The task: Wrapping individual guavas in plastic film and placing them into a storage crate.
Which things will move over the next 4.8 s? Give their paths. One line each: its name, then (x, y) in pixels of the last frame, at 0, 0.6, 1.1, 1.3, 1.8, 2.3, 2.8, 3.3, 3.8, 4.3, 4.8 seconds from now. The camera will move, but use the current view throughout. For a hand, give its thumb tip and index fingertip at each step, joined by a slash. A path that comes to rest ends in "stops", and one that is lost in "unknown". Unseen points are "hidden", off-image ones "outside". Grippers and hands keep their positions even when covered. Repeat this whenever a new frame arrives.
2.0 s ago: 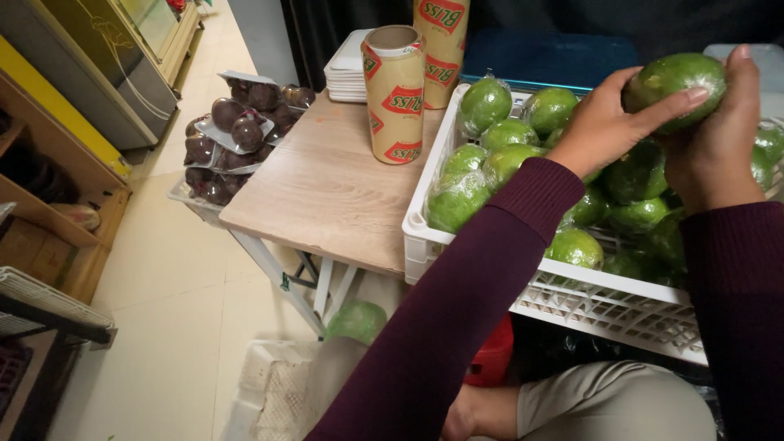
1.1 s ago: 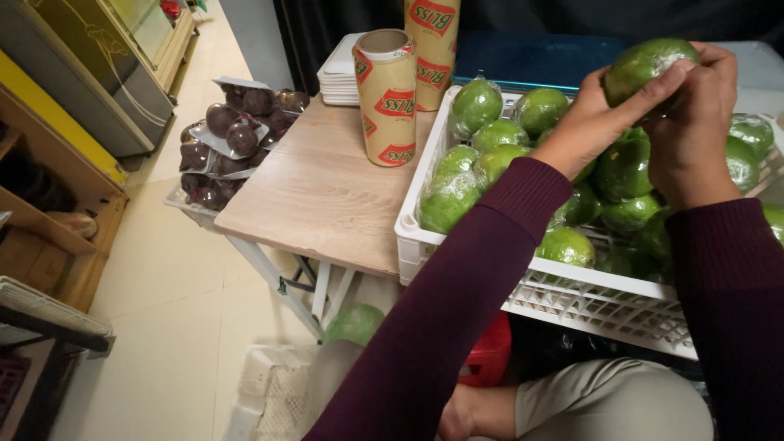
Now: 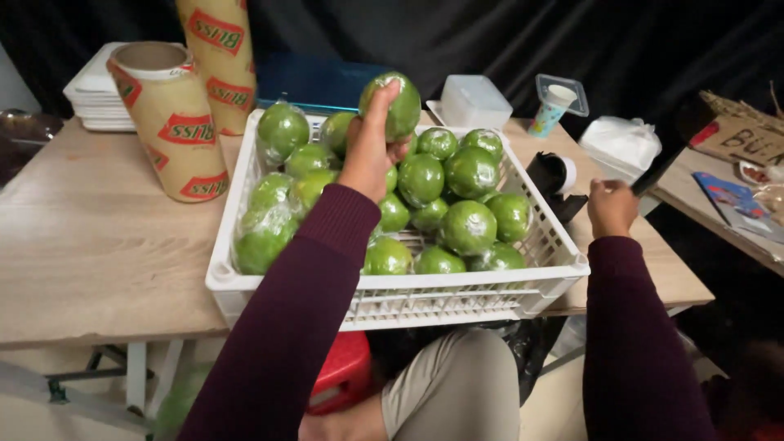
left hand: (391, 81)/(398, 98) (401, 87)/(411, 103) (399, 84)/(401, 105) (399, 85)/(396, 107) (400, 87)/(401, 107) (400, 87)/(402, 107) (402, 90)/(405, 110) stops
right hand: (602, 176)/(602, 183) (567, 183)/(577, 194) (586, 195)/(590, 198) (591, 206)/(593, 203) (600, 208)/(603, 206) (596, 208)/(595, 212) (591, 200)/(587, 213) (593, 203)/(584, 229) (588, 218)/(593, 215) (583, 215)/(595, 217) (591, 215)/(595, 218)

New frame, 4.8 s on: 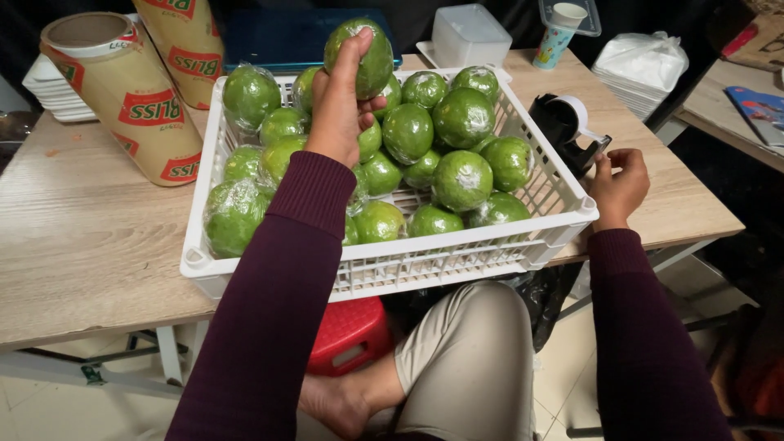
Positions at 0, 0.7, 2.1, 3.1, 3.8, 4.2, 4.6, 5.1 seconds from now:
left hand: (363, 36)/(373, 42) (360, 36)/(373, 47) (364, 45)/(364, 62) (364, 44)/(363, 58) (369, 46)/(364, 60) (371, 46)/(378, 55) (383, 43)/(374, 54) (389, 48)/(372, 59)
right hand: (603, 154)/(609, 158) (597, 157)/(614, 151) (597, 156)/(609, 156) (619, 160)/(616, 161) (617, 142)/(617, 142) (627, 146)/(609, 138) (628, 152)/(608, 139) (615, 158)/(626, 144)

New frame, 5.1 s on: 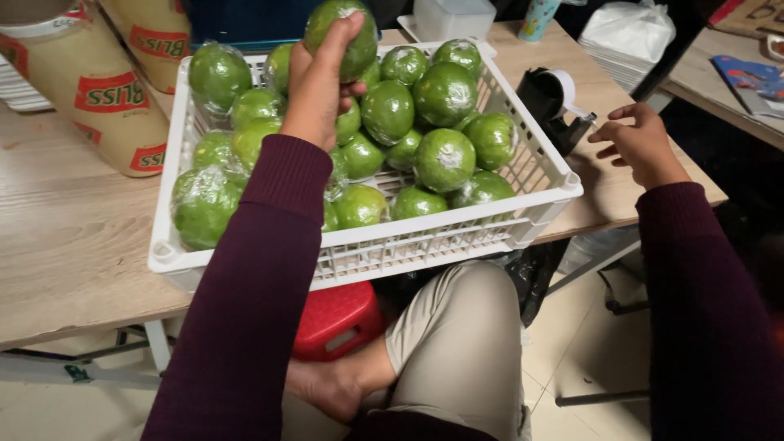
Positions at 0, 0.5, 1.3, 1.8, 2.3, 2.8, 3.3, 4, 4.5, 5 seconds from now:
large green film-wrapped guava: (341, 38) (343, 38) (343, 39) (343, 38) (341, 37) (345, 38) (344, 40) (345, 44) (351, 44) (355, 47)
left hand: (355, 19)/(341, 34) (356, 19)/(339, 39) (361, 22)/(334, 37) (358, 22)/(342, 36) (357, 24)/(340, 37) (360, 23)/(343, 35) (357, 24)/(335, 33) (359, 27)/(312, 30) (361, 31)/(315, 31) (371, 34)/(318, 32)
right hand: (599, 133)/(611, 119) (597, 132)/(601, 125) (603, 112)/(598, 124) (589, 117)/(588, 122) (587, 121)/(589, 125) (589, 130)/(591, 125) (593, 124)/(617, 118) (591, 137)/(585, 111) (590, 128)/(585, 113) (588, 136)/(606, 125)

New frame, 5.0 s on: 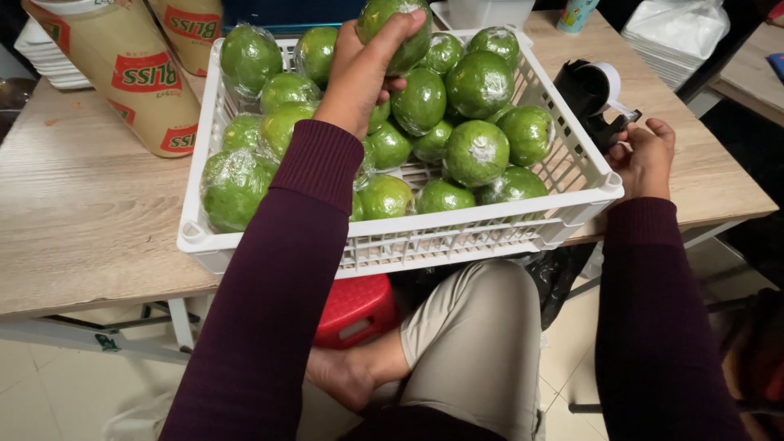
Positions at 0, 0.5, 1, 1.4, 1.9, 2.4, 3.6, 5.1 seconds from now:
large green film-wrapped guava: (394, 31) (395, 30) (394, 27) (407, 25) (413, 35) (418, 48) (407, 36) (432, 9)
small strip of clear tape: hidden hidden hidden hidden (465, 12) (440, 24) (462, 7) hidden
left hand: (415, 16)/(356, 15) (414, 18)/(361, 16) (412, 13)/(355, 19) (429, 19)/(406, 17) (419, 7)/(400, 13) (431, 30)/(408, 24) (430, 27)/outside (455, 54)/outside
right hand: (631, 135)/(652, 123) (627, 134)/(644, 140) (646, 146)/(658, 142) outside outside (450, 21)/outside (449, 31)/outside outside/(450, 13)

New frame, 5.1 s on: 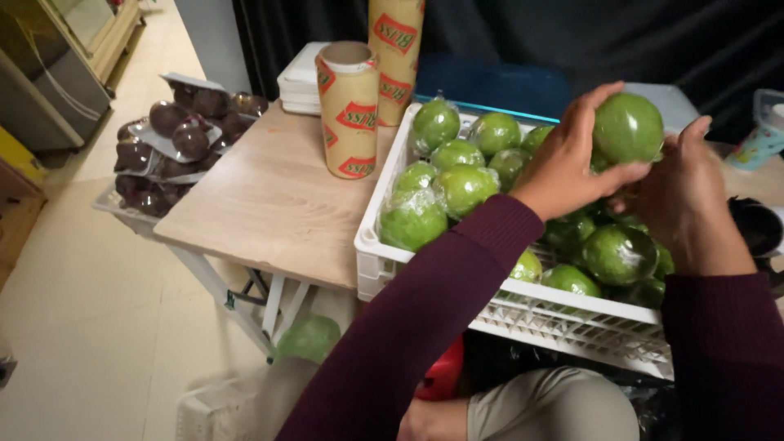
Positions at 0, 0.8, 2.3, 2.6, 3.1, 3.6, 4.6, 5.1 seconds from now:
large green film-wrapped guava: (625, 130) (627, 162) (720, 160) (715, 157) (700, 159) (568, 224) (562, 231) (562, 231)
yellow-green guava in loose film: (467, 191) (467, 191) (467, 191) (467, 191) (467, 191) (467, 191) (615, 92) (593, 118)
left hand: (638, 168)/(612, 91) (575, 174)/(655, 134) (575, 120)/(579, 91) (578, 122)/(582, 96) (584, 125)/(592, 107) (568, 102)/(574, 79) (520, 69)/(504, 49) (565, 81)/(602, 121)
right hand: (689, 119)/(632, 134) (674, 124)/(639, 131) outside/(755, 141) (775, 131)/(739, 138) (743, 132)/(728, 142) (558, 220)/(553, 194) (569, 121)/(607, 73) (567, 139)/(612, 86)

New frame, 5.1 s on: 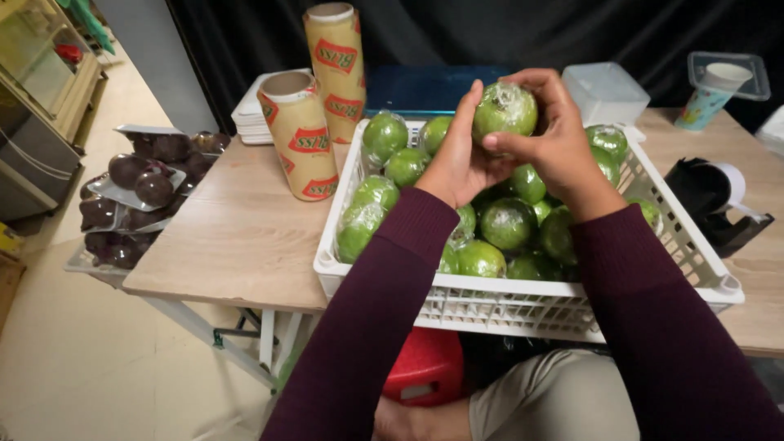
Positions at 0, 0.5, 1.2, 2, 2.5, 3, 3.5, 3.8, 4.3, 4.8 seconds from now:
yellow-green guava in loose film: (505, 115) (487, 117) (477, 119) (475, 123) (501, 130) (504, 136) (499, 119) (501, 121) stops
left hand: (479, 82)/(522, 114) (491, 97)/(470, 97) (489, 98)/(459, 104) (488, 91)/(464, 110) (515, 104)/(497, 118) (536, 139)/(499, 113) (489, 85)/(505, 115) (505, 98)/(501, 110) (523, 114)/(504, 101) (519, 112)/(500, 99)
right hand: (490, 137)/(520, 81) (517, 105)/(521, 104) (545, 92)/(552, 100) (513, 112)/(523, 121) (540, 107)/(547, 112) (561, 123)/(562, 107) (580, 104)/(601, 68) (568, 100)/(570, 71) (553, 97)/(545, 98) (558, 98)/(557, 97)

